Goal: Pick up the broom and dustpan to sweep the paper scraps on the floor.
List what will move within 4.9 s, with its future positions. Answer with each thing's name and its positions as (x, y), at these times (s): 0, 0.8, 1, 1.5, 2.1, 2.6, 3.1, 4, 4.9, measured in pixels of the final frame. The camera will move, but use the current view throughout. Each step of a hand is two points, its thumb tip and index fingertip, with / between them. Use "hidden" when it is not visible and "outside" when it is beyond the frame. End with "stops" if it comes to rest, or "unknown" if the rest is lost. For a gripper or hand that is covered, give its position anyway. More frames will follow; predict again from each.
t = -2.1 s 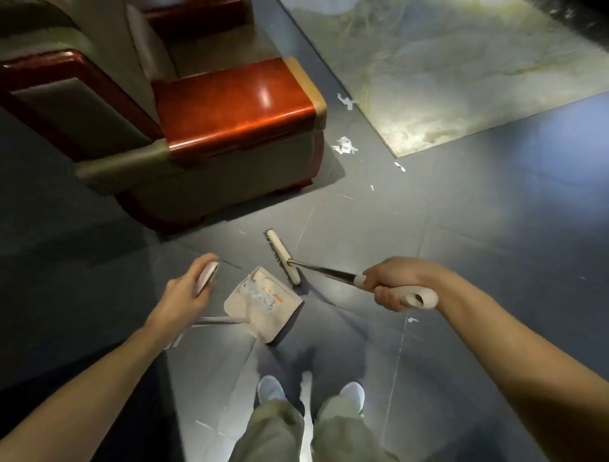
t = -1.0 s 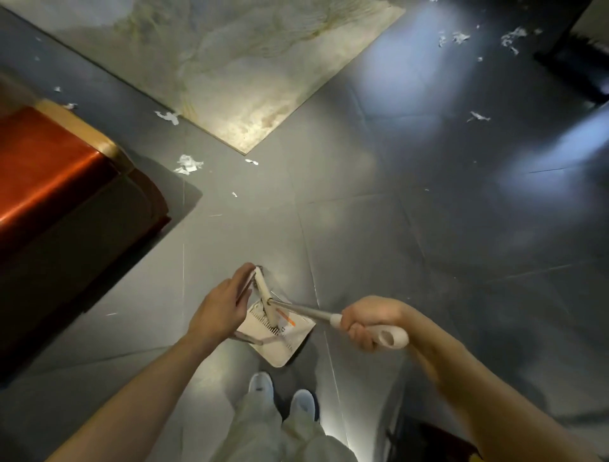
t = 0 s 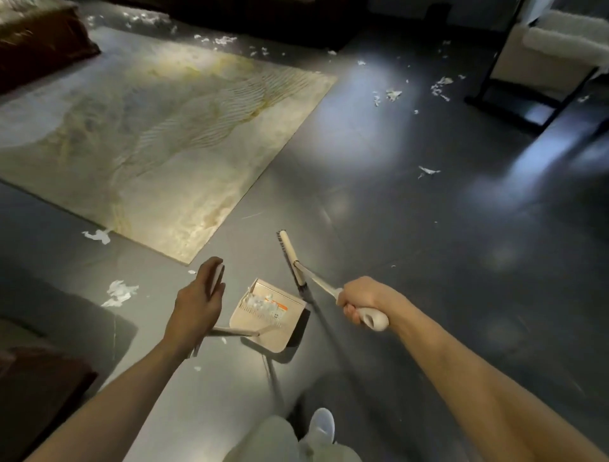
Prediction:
broom with metal shaft and white grip: (319, 281) (444, 220) (436, 208) (485, 166) (502, 144) (508, 100) (514, 84) (499, 57) (492, 25)
beige long-handled dustpan: (266, 318) (391, 207) (403, 204) (437, 182) (462, 143) (469, 125) (478, 100) (476, 70) (469, 28)
thin twisted paper scrap: (428, 171) (428, 171) (428, 171) (428, 171) (428, 171) (428, 171) (496, 83) hidden hidden
left hand: (222, 281)/(218, 259) (382, 186)/(386, 173) (393, 178)/(396, 166) (416, 154)/(418, 143) (452, 123)/(455, 114) (453, 104)/(454, 97) (460, 81)/(457, 75) (460, 58)/(459, 50) (455, 19)/(453, 13)
right hand: (341, 305)/(338, 309) (455, 241)/(452, 247) (445, 237)/(448, 231) (513, 185)/(500, 192) (512, 159)/(507, 163) (529, 110)/(525, 113) (531, 93)/(528, 97) (527, 62)/(518, 70) (509, 32)/(506, 35)

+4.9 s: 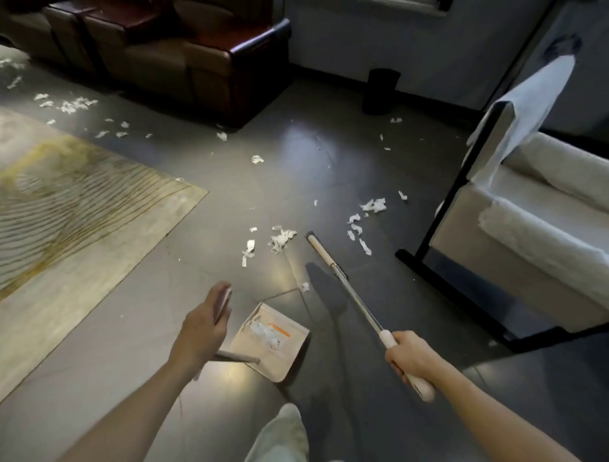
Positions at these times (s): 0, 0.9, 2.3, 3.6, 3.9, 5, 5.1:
broom with metal shaft and white grip: (359, 301) (300, 211) (250, 168) (400, 156) (391, 164) (386, 169) (375, 167)
beige long-handled dustpan: (268, 343) (269, 247) (221, 188) (350, 143) (353, 139) (325, 145) (320, 147)
cluster of torn white paper scraps: (363, 221) (363, 221) (363, 221) (360, 219) (353, 219) (331, 227) (328, 229)
left hand: (228, 306)/(228, 282) (221, 232)/(215, 217) (200, 165)/(201, 154) (337, 124)/(341, 116) (346, 119)/(350, 111) (320, 124)/(329, 116) (319, 126)/(327, 118)
right hand: (396, 356)/(389, 356) (334, 224)/(330, 230) (278, 176)/(274, 181) (407, 167)/(407, 174) (411, 179)/(408, 177) (399, 184)/(396, 186) (382, 184)/(379, 186)

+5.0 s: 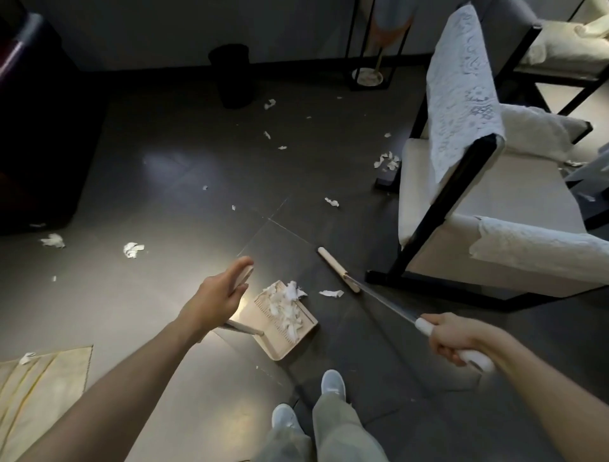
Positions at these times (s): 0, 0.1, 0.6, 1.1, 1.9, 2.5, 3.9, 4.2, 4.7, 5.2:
broom with metal shaft and white grip: (384, 302) (367, 306) (303, 306) (298, 162) (260, 45) outside outside outside outside outside
beige long-handled dustpan: (278, 322) (272, 331) (258, 317) (245, 184) (200, 14) outside outside outside outside outside
cluster of torn white paper scraps: (289, 299) (285, 306) (266, 235) (249, 177) (205, 18) outside outside outside outside outside
left hand: (246, 284)/(251, 260) (245, 286)/(249, 263) (227, 274)/(226, 249) (201, 162)/(196, 141) outside outside outside outside outside outside
right hand: (439, 349)/(416, 326) (409, 354)/(394, 339) (362, 337)/(339, 315) (327, 196)/(319, 180) (274, 67)/(276, 63) (256, 11)/(252, 1) outside outside outside outside

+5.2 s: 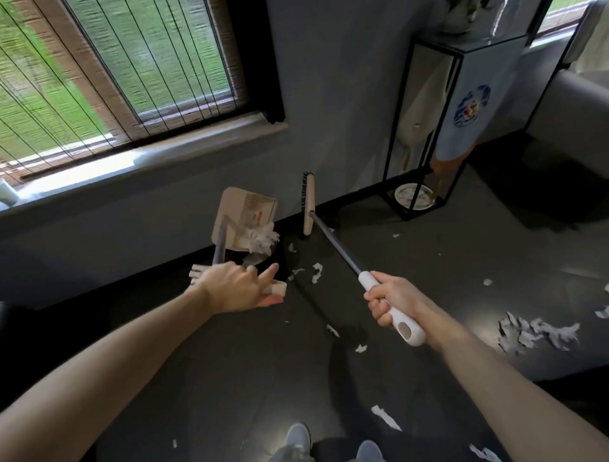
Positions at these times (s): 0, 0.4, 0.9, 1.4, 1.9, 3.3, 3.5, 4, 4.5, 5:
broom with metal shaft and white grip: (339, 247) (351, 280) (346, 268) (351, 272) (346, 280) (381, 274) (414, 275) (522, 286) (573, 234) outside
beige long-handled dustpan: (243, 222) (247, 237) (246, 223) (239, 220) (252, 239) (261, 246) (311, 274) (469, 318) (504, 223) (581, 169)
cluster of torn white paper scraps: (260, 239) (259, 252) (261, 247) hidden hidden hidden hidden hidden hidden hidden
left hand: (283, 297)/(284, 257) (289, 306)/(291, 264) (275, 313)/(286, 267) (274, 272)/(267, 234) (292, 338)/(299, 295) (228, 113)/(206, 76) (292, 150)/(282, 118) (437, 208)/(432, 188) (518, 177)/(531, 157) (599, 130)/outside
right hand: (365, 298)/(359, 274) (376, 329)/(370, 304) (371, 322)/(361, 303) (370, 319)/(367, 303) (368, 328)/(361, 307) (399, 321)/(395, 304) (433, 324)/(427, 306) (531, 340)/(522, 325) (566, 268)/(575, 258) outside

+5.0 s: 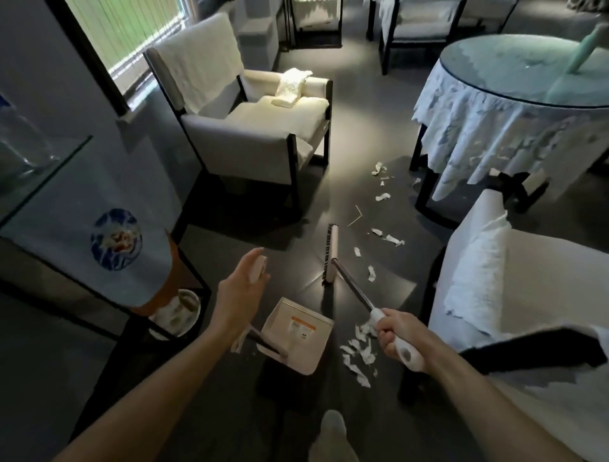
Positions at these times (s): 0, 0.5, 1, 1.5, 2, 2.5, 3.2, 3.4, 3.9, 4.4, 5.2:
broom with metal shaft and white grip: (355, 287) (341, 176) (370, 127) (406, 108) (402, 126) (387, 112) (382, 115) (375, 123) (351, 147) (383, 140) (346, 186)
beige long-handled dustpan: (295, 336) (295, 191) (312, 136) (345, 109) (352, 109) (349, 115) (341, 110) (336, 110) (309, 127) (314, 142) (297, 166)
curled white paper scrap: (379, 169) (379, 169) (379, 169) (379, 169) (379, 169) (367, 92) (361, 113) (355, 110) (321, 120) (334, 121) (317, 133)
small crumpled paper scrap: (383, 196) (383, 196) (383, 196) (383, 196) (383, 196) (364, 192) (355, 253) (355, 253) (355, 253) (355, 253) (314, 152)
ragged white paper strip: (393, 240) (393, 240) (393, 240) (393, 240) (393, 240) (393, 240) (393, 240) (393, 240) (393, 240) (393, 240) (339, 230)
left hand: (265, 271)/(260, 246) (288, 153)/(288, 137) (310, 108)/(312, 101) (328, 95)/(328, 90) (336, 99)/(340, 88) (342, 101)/(344, 94) (319, 107)/(325, 91) (321, 102)/(325, 88) (304, 117)/(306, 106) (297, 134)/(300, 121) (286, 151)/(288, 138)
right hand: (372, 329)/(366, 316) (350, 199)/(350, 190) (374, 146)/(375, 138) (415, 119)/(412, 116) (407, 140)/(406, 141) (400, 119)/(396, 121) (389, 124)/(388, 130) (384, 133)/(384, 136) (366, 155)/(362, 160) (398, 152)/(395, 152) (359, 205)/(359, 200)

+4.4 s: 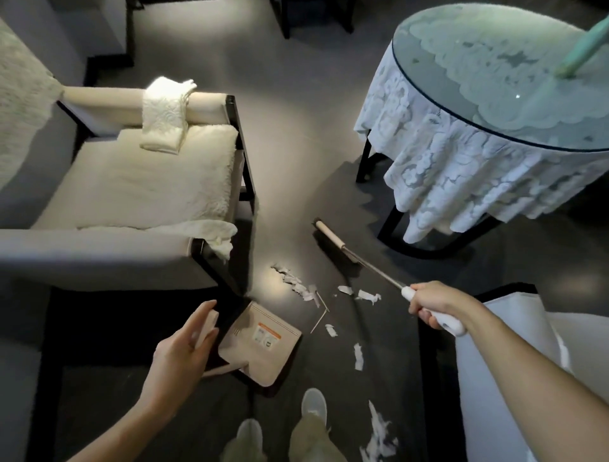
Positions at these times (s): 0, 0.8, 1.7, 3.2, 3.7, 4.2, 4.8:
broom with metal shaft and white grip: (375, 270) (351, 430) (368, 425) outside outside outside outside
beige long-handled dustpan: (259, 345) outside outside outside outside outside outside
curled white paper scrap: (284, 273) (267, 357) (283, 354) hidden hidden hidden hidden
small crumpled paper scrap: (304, 291) (272, 399) (283, 402) outside outside outside outside
ragged white paper strip: (368, 296) (318, 368) (321, 431) hidden hidden hidden hidden
left hand: (215, 334)/(214, 301) (205, 427)/(201, 390) outside/(199, 436) outside outside outside outside
right hand: (415, 308)/(402, 295) outside/(386, 457) outside/(399, 452) outside outside outside outside

